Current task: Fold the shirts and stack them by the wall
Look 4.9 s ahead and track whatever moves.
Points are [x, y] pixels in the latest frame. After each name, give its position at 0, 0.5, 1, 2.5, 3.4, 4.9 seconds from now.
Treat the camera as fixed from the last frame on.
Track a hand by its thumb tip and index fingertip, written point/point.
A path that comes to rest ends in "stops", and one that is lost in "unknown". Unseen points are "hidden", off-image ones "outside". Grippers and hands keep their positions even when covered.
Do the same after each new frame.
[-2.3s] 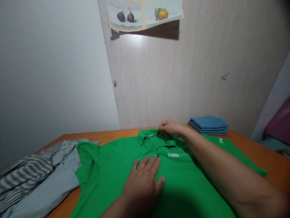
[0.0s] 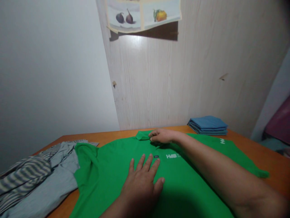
right hand: [152, 142]/[153, 141] [165, 149]/[166, 149] [162, 147]/[155, 144] [153, 143]/[156, 140] [156, 141]/[155, 141] [160, 130]/[160, 132]

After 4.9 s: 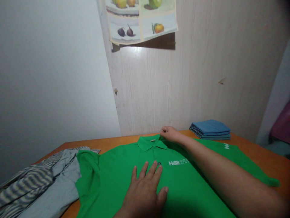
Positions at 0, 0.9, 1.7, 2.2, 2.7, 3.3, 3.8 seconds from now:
left hand: [168, 189]/[163, 168] [173, 197]/[162, 166] [159, 148]/[161, 150] [161, 149]/[160, 147] [162, 149]/[162, 147] stops
right hand: [162, 135]/[162, 138] [163, 142]/[160, 141] [165, 142]/[166, 143] [173, 134]/[174, 136] [159, 131]/[162, 130] [162, 130]/[163, 131] [165, 135]/[166, 136]

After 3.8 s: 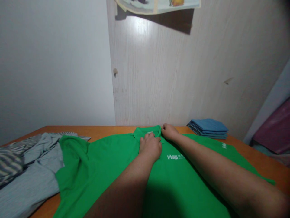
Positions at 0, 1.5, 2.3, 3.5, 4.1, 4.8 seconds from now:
left hand: [161, 143]/[160, 141] [158, 138]/[159, 139] [125, 135]/[126, 134] [138, 137]/[137, 136] [145, 139]/[145, 140] [149, 144]/[147, 142]
right hand: [162, 129]/[163, 130] [162, 137]/[162, 138] [152, 146]/[150, 145] [152, 146]/[150, 145] [158, 136]/[158, 139] [156, 143]/[154, 141]

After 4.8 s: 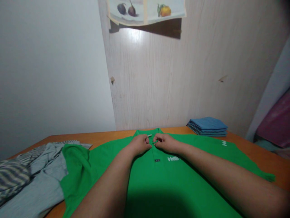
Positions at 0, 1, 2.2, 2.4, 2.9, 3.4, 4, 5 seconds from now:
right hand: [156, 145]/[154, 144] [153, 145]/[156, 140] [156, 147]/[152, 147] [157, 147]/[153, 148] [157, 146]/[153, 147] [153, 157]/[153, 146] [151, 152]/[154, 143] [154, 146]/[157, 145]

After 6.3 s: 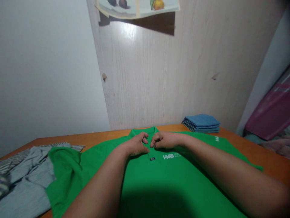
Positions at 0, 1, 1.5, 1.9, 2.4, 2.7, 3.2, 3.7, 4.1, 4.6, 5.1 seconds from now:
left hand: [148, 152]/[149, 138] [147, 152]/[149, 140] [142, 147]/[148, 140] [142, 146]/[147, 141] [142, 145]/[146, 141] [141, 141]/[142, 138] [140, 145]/[142, 142] [141, 143]/[141, 145] [142, 137]/[141, 140] [144, 140]/[144, 144] [143, 144]/[146, 146]
right hand: [156, 148]/[152, 149] [160, 157]/[155, 157] [157, 157]/[151, 156] [154, 158]/[147, 154] [153, 148]/[150, 148] [153, 151]/[147, 146] stops

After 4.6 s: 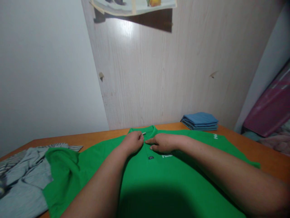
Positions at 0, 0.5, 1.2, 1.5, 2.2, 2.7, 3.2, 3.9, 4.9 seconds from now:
left hand: [143, 139]/[143, 143] [142, 143]/[145, 145] [146, 146]/[145, 143] [145, 146]/[145, 143] [145, 146]/[144, 143] [146, 145]/[144, 143] [145, 145]/[144, 142] [144, 142]/[142, 141] [144, 149]/[143, 143]
right hand: [152, 150]/[145, 144] [151, 150]/[145, 145] [157, 159]/[153, 160] [152, 161]/[154, 159] [152, 151]/[157, 150] [165, 139]/[168, 142] [176, 156]/[174, 144] [170, 161]/[169, 145] [169, 161]/[168, 146]

